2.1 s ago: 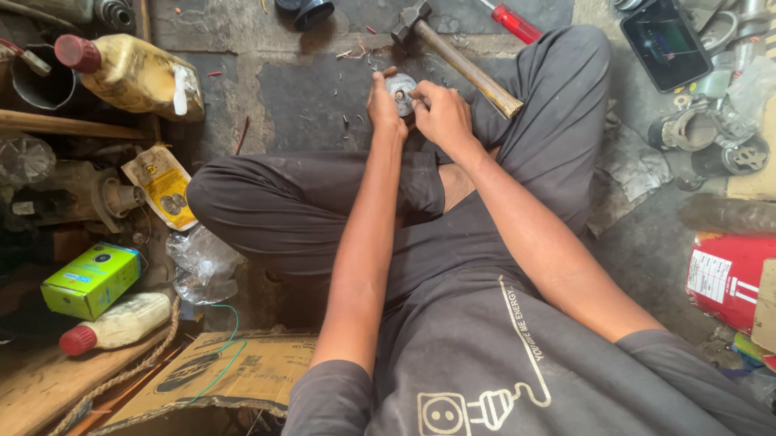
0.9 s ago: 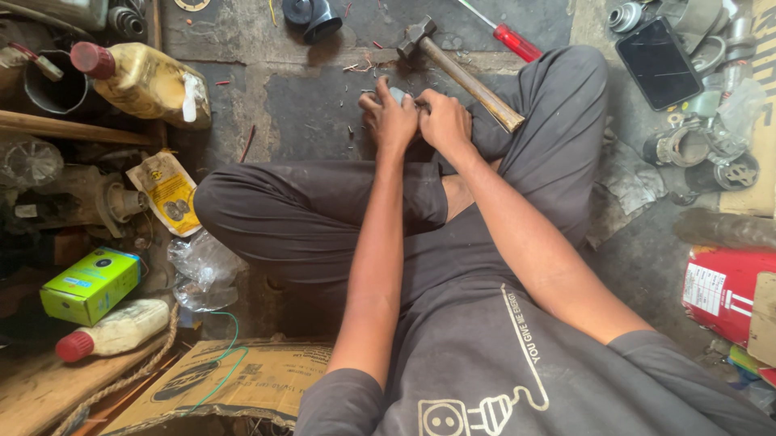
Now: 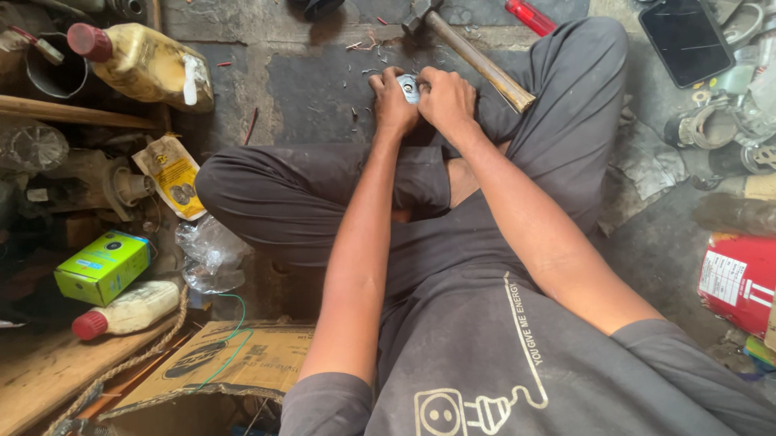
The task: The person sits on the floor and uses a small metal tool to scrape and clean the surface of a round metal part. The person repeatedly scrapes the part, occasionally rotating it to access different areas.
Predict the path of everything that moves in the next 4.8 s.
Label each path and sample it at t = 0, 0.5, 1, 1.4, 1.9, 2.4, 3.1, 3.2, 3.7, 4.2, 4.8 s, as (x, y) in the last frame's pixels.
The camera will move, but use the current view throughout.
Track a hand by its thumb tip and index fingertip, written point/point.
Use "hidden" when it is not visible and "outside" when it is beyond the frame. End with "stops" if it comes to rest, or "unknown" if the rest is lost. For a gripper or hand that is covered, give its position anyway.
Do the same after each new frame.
round silver metal part: (407, 88) (412, 89) (411, 88) (411, 89) (413, 85) (413, 94) (399, 192) (398, 185) (424, 144) (446, 120) (449, 112)
left hand: (424, 89)/(398, 69) (426, 88)/(399, 68) (423, 96)/(400, 68) (426, 90)/(398, 69) (425, 86)/(400, 65) (428, 93)/(400, 74) (412, 189)/(380, 166) (413, 188)/(387, 169) (409, 137)/(409, 129) (425, 104)/(423, 99) (433, 100)/(427, 93)
right hand: (426, 87)/(422, 83) (428, 85)/(427, 73) (429, 82)/(423, 76) (429, 86)/(423, 80) (429, 84)/(427, 79) (429, 89)/(425, 83) (412, 185)/(413, 183) (413, 187)/(413, 178) (431, 146)/(427, 136) (448, 123)/(445, 111) (454, 111)/(450, 97)

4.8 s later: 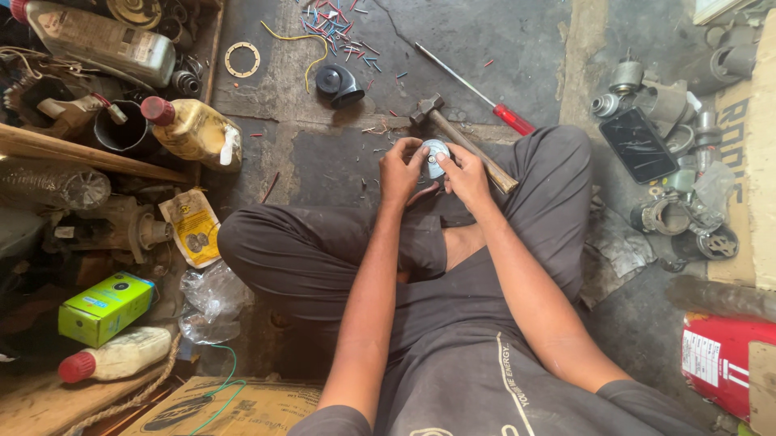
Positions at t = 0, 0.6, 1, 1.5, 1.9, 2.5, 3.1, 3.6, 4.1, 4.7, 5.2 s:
round silver metal part: (435, 157) (434, 165) (437, 158) (434, 160) (434, 162) (431, 158) (400, 138) (407, 140) (408, 152) (398, 146) (396, 162)
small thin metal scraping tool: hidden hidden hidden (439, 147) (438, 147) (444, 142) (449, 138) (447, 140) (447, 140) (441, 151) (430, 183)
left hand: (423, 148)/(419, 143) (420, 153)/(418, 152) (408, 143)/(411, 147) (422, 152)/(420, 148) (420, 151)/(418, 150) (421, 143)/(428, 142) (410, 143)/(399, 127) (405, 143)/(399, 129) (400, 155)/(402, 140) (396, 148)/(385, 144) (362, 144)/(397, 139)
right hand: (439, 156)/(436, 148) (436, 163)/(436, 154) (443, 155)/(443, 145) (438, 160)/(437, 149) (438, 159)/(436, 150) (442, 152)/(433, 145) (458, 143)/(445, 137) (457, 144)/(443, 142) (454, 146)/(442, 143) (449, 165)/(449, 145) (442, 192)/(439, 181)

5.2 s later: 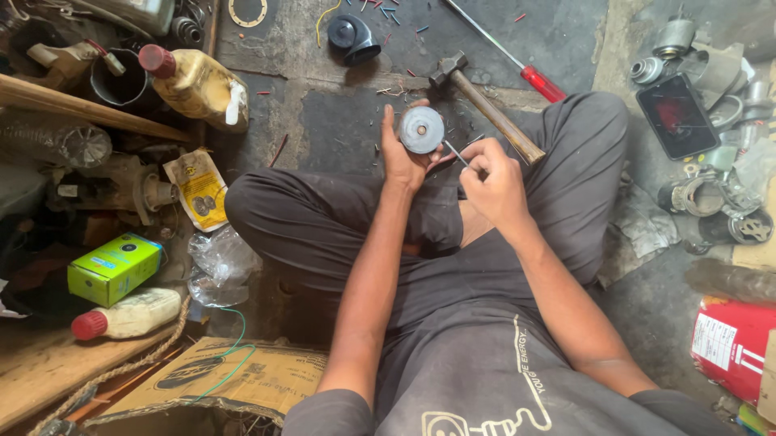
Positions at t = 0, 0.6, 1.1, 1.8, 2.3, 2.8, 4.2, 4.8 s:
round silver metal part: (421, 130) (443, 142) (444, 159) (452, 199) (441, 173) (428, 142) stops
small thin metal scraping tool: (458, 155) (457, 153) (456, 163) (458, 194) (449, 173) (439, 151) hidden hidden
left hand: (385, 108)/(424, 104) (421, 118)/(451, 119) (442, 131)/(457, 149) (462, 172)/(470, 176) (450, 136)/(453, 133) (397, 111)/(422, 119) stops
right hand: (470, 165)/(468, 153) (457, 157)/(455, 146) (459, 168)/(457, 159) (468, 196)/(458, 192) (454, 156)/(457, 153) (443, 162)/(441, 154) unknown

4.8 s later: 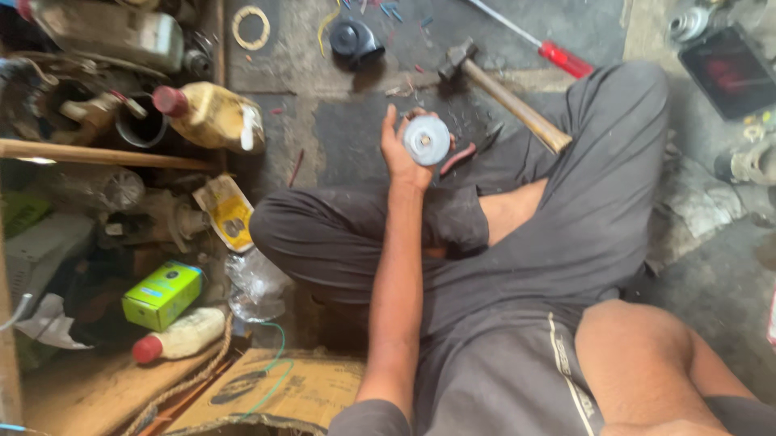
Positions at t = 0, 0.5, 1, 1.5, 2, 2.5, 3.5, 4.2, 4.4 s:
left hand: (387, 109)/(419, 116) (385, 105)/(415, 112) (380, 106)/(418, 106) (392, 110)/(415, 112) (389, 113)/(418, 110) (397, 117)/(429, 113) (394, 112)/(426, 112) (387, 121)/(416, 113) (387, 127)/(412, 115)

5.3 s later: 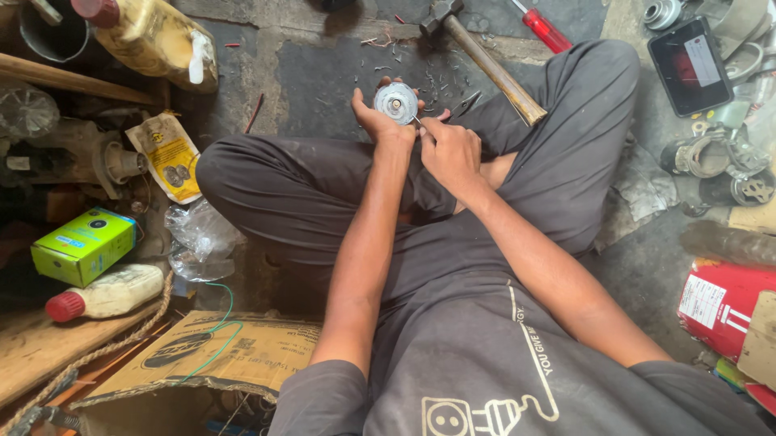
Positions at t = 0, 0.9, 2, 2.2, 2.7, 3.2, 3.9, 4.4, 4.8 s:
round silver metal part: (395, 104) (392, 105) (397, 99) (397, 100) (391, 107) (387, 102) (394, 103) (422, 94) (422, 101)
small thin metal scraping tool: (420, 124) (415, 125) (421, 124) (420, 124) (417, 122) (421, 123) (424, 114) (472, 86) (448, 104)
left hand: (356, 90)/(387, 78) (351, 94)/(380, 81) (356, 85)/(385, 75) (358, 83)/(386, 75) (355, 97)/(378, 86) (352, 93)/(373, 83) (360, 89)/(383, 82) (425, 97)/(410, 73) (443, 112)/(403, 85)
right hand: (425, 130)/(425, 130) (425, 135)/(420, 135) (429, 130)/(426, 120) (427, 131)/(423, 123) (426, 134)/(420, 130) (429, 130)/(426, 125) (431, 121)/(429, 114) (477, 102)/(473, 83) (452, 105)/(449, 94)

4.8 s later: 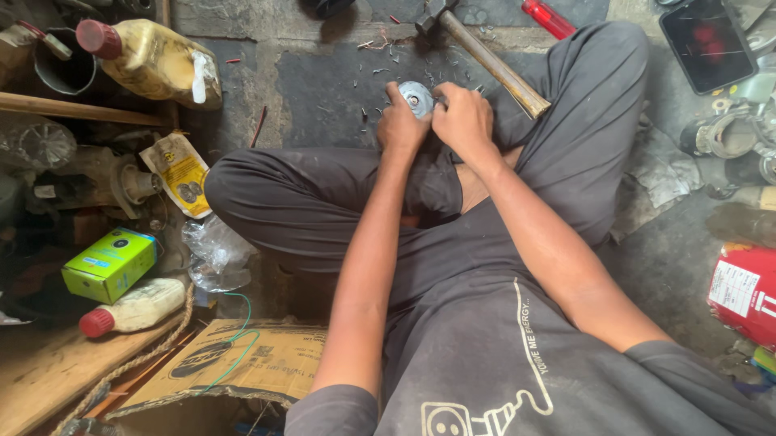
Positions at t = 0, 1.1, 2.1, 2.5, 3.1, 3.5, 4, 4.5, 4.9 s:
left hand: (435, 109)/(393, 85) (430, 102)/(393, 86) (422, 97)/(392, 88) (416, 100)/(390, 84) (426, 100)/(394, 78) (425, 102)/(392, 78) (435, 99)/(390, 74) (436, 106)/(395, 79) (435, 106)/(398, 73)

